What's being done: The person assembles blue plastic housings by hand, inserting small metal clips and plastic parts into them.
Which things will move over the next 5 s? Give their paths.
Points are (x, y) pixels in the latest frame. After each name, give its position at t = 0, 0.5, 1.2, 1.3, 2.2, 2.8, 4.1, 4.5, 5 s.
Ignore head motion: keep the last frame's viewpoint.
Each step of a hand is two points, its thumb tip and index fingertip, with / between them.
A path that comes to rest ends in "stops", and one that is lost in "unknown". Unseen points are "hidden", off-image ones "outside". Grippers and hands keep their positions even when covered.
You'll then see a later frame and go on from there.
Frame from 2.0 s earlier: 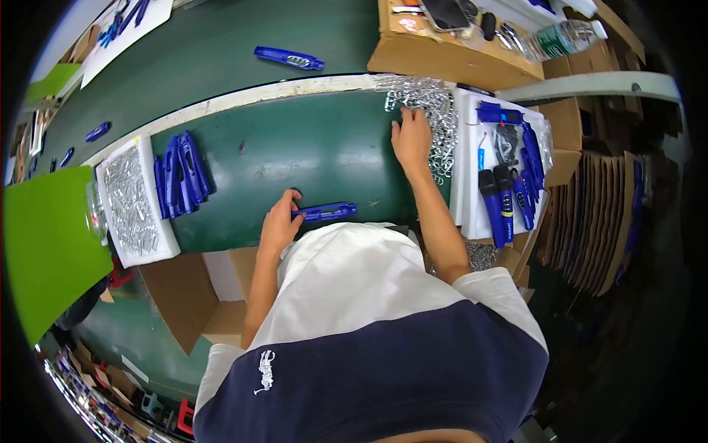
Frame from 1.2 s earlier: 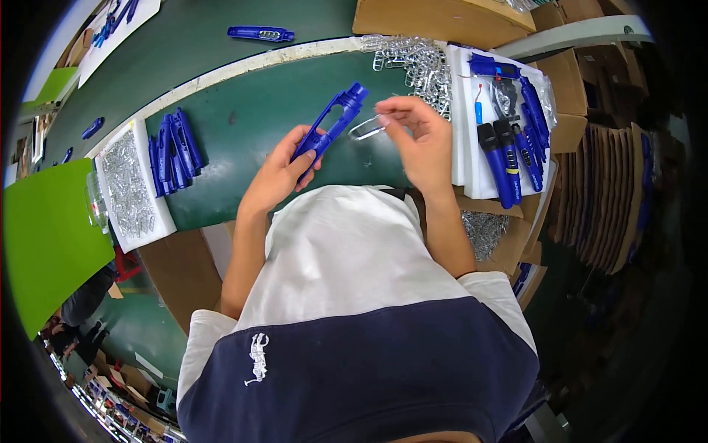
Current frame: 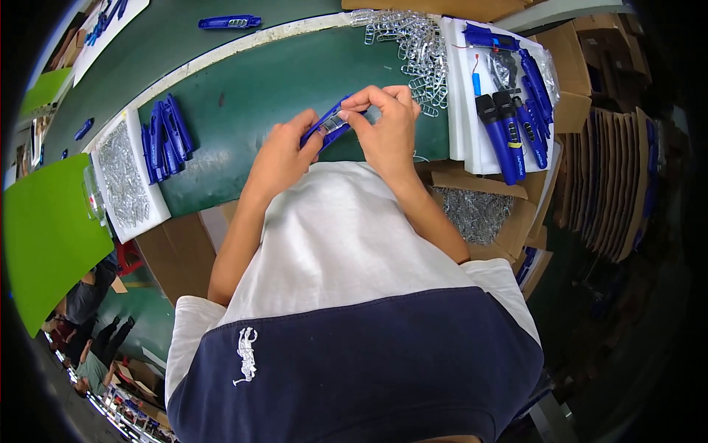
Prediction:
blue plastic housing: (331, 124) (338, 122) (348, 123) (346, 122) (324, 115) (332, 127) (335, 133) (341, 127) (341, 124)
silver oval clip: (333, 123) (334, 125) hidden hidden (322, 118) (328, 136) (339, 124) (346, 115) (345, 111)
left hand: (323, 131)/(315, 140) (322, 132)/(319, 137) (335, 138)/(328, 137) (333, 137)/(328, 135) (304, 132)/(295, 135) (322, 141)/(315, 133) (320, 153)/(338, 140) (334, 146)/(345, 133) (334, 143)/(346, 128)
right hand: (342, 114)/(345, 108) (340, 114)/(351, 99) (351, 126)/(352, 106) (348, 125)/(350, 108) (333, 111)/(331, 87) (336, 127)/(326, 116) (330, 134)/(335, 101) (323, 125)/(336, 93) (316, 114)/(334, 92)

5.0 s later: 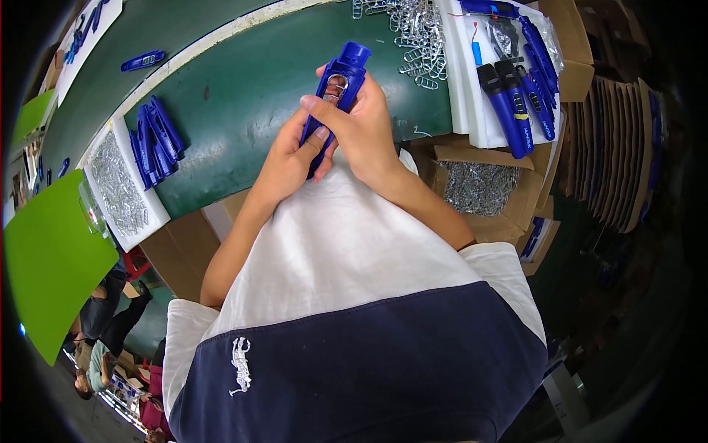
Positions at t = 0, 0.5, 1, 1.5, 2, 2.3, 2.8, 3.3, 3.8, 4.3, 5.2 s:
blue plastic housing: (333, 105) (330, 98) (315, 94) (316, 95) (335, 97) (326, 102) (299, 111) (272, 114) (298, 94) (328, 102) (340, 95)
silver oval clip: (335, 91) (337, 90) (315, 84) (385, 93) (441, 106) hidden hidden hidden hidden hidden hidden
silver oval clip: hidden hidden hidden hidden hidden hidden hidden hidden (347, 77) (375, 89) (350, 83)
left hand: (327, 126)/(338, 108) (329, 121)/(336, 98) (310, 116)/(307, 85) (306, 119)/(301, 87) (324, 114)/(334, 96) (317, 114)/(325, 99) (294, 108)/(297, 108) (265, 110)/(273, 112) (294, 116)/(303, 92) (318, 125)/(329, 103) (327, 114)/(335, 100)
right hand: (302, 97)/(321, 71) (302, 92)/(312, 71) (310, 86)/(339, 50) (323, 86)/(333, 78) (446, 108)/(451, 106) (546, 190)/(548, 189) (527, 188)/(529, 185) (400, 76)/(404, 67) (367, 60)/(361, 56) (378, 67)/(365, 57) (366, 69)/(369, 57)

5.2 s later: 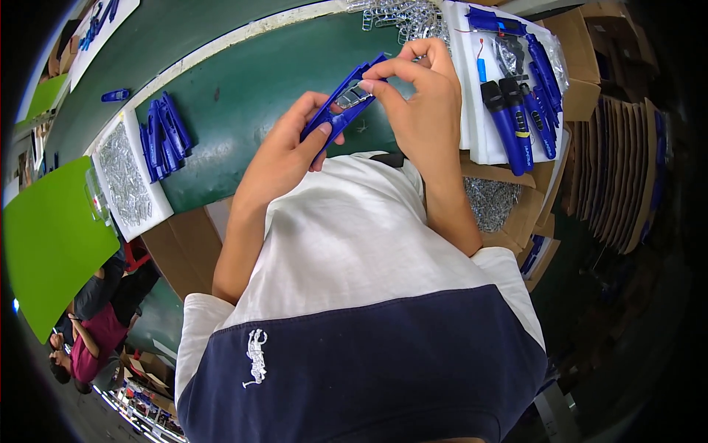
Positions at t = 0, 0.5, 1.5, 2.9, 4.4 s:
blue plastic housing: (343, 107) (337, 107) (340, 98) (251, 6) (186, 32)
silver oval clip: (353, 96) (343, 105) (343, 108) (255, 2) (190, 24)
silver oval clip: hidden hidden hidden (415, 114) (343, 75)
left hand: (330, 124)/(339, 112) (331, 121)/(332, 109) (325, 113)/(318, 103) (235, 22)/(230, 8) (211, 105)/(204, 89)
right hand: (369, 83)/(372, 72) (353, 86)/(358, 79) (351, 101)/(349, 89) (413, 121)/(421, 112) (358, 62)/(358, 52)

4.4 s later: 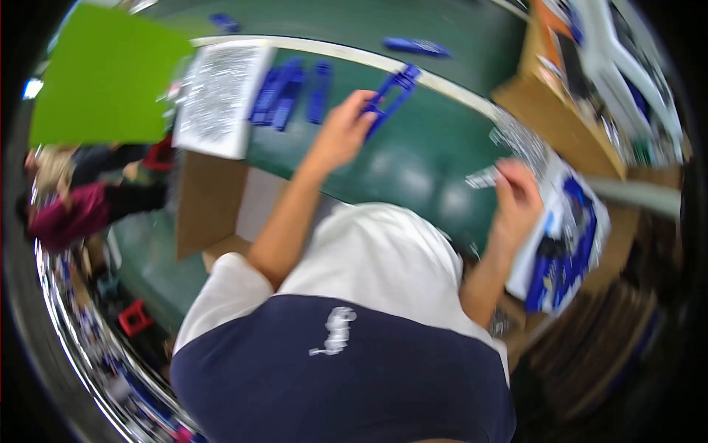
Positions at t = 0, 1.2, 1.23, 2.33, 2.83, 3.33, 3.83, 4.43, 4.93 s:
blue plastic housing: (389, 97) (482, 187) (483, 187) (483, 197) (473, 200) (487, 194) (499, 198) (502, 193) (502, 69)
silver oval clip: (482, 178) (468, 182) (469, 182) (466, 194) (484, 211) (493, 198) (508, 207) (496, 197) (486, 66)
left hand: (373, 115)/(376, 98) (452, 174)/(447, 170) (451, 171)/(444, 168) (445, 187)/(441, 176) (426, 198)/(456, 168) (439, 193)/(463, 161) (460, 144)/(472, 136) (445, 171)/(452, 160) (454, 60)/(451, 50)
right hand: (497, 178)/(502, 172) (472, 170)/(485, 177) (471, 171)/(485, 178) (462, 185)/(468, 178) (477, 200)/(490, 211) (479, 194)/(494, 198) (487, 201)/(504, 213) (487, 207)/(507, 197) (491, 242)/(501, 238)

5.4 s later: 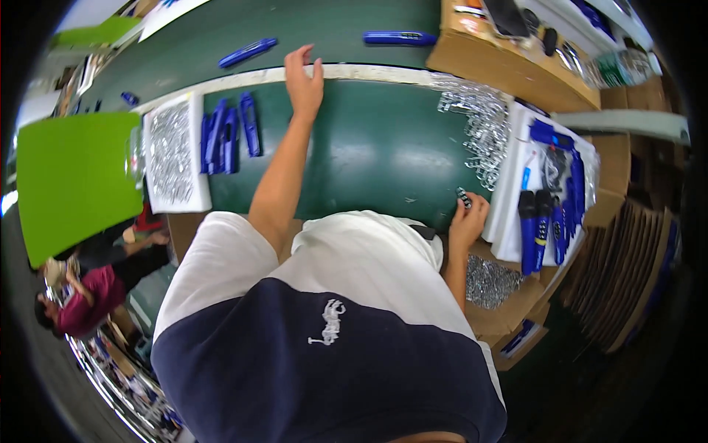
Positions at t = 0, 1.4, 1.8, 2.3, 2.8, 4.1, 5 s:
blue plastic housing: (250, 124) (391, 191) (391, 205) (404, 204) (405, 198) (406, 217) (384, 150)
silver oval clip: (464, 198) (401, 227) (396, 226) (406, 229) (410, 216) (432, 249) (405, 165)
left hand: (318, 63)/(305, 50) (386, 212)/(388, 174) (388, 211)/(391, 181) (391, 191)/(390, 184) (392, 194)/(387, 186) (372, 215)/(385, 187) (353, 162)/(358, 132)
right hand: (462, 198)/(468, 192) (415, 187)/(426, 188) (408, 185)/(419, 188) (409, 188)/(426, 194) (407, 192)/(417, 178) (417, 201)/(440, 201) (428, 181)/(462, 167)

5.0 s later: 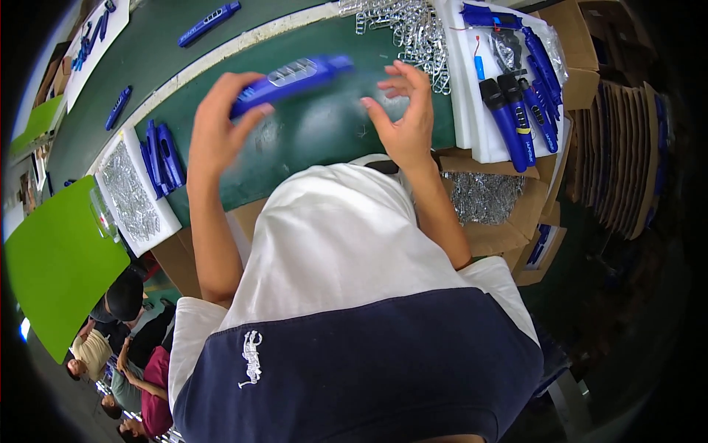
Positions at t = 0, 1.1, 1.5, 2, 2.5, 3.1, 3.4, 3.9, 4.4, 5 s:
blue plastic housing: (290, 80) outside outside outside outside outside stops
blue plastic housing: (171, 155) (171, 155) (171, 155) (171, 155) (171, 155) (171, 155) (169, 148) (200, 122) (321, 125) (344, 103)
silver oval clip: (292, 72) hidden hidden outside outside outside outside outside hidden hidden
silver oval clip: hidden (416, 82) (420, 96) (417, 93) (420, 91) (420, 94) (422, 91) (407, 88) (329, 108) (341, 105)
left hand: (273, 111)/(266, 78) outside (272, 35)/(265, 14) outside outside (208, 92)/(188, 86) (181, 154)/(165, 159) (200, 134)/(203, 130) (287, 122)/(324, 125) (330, 110)/(325, 110)
right hand: (366, 101)/(395, 70) (410, 105)/(410, 83) (410, 99)/(415, 99) (406, 97)/(414, 101) (411, 98)/(417, 102) (416, 101)/(424, 94) (423, 100)/(426, 89) (419, 85)/(416, 77) (344, 86)/(346, 75) (346, 94)/(362, 92)

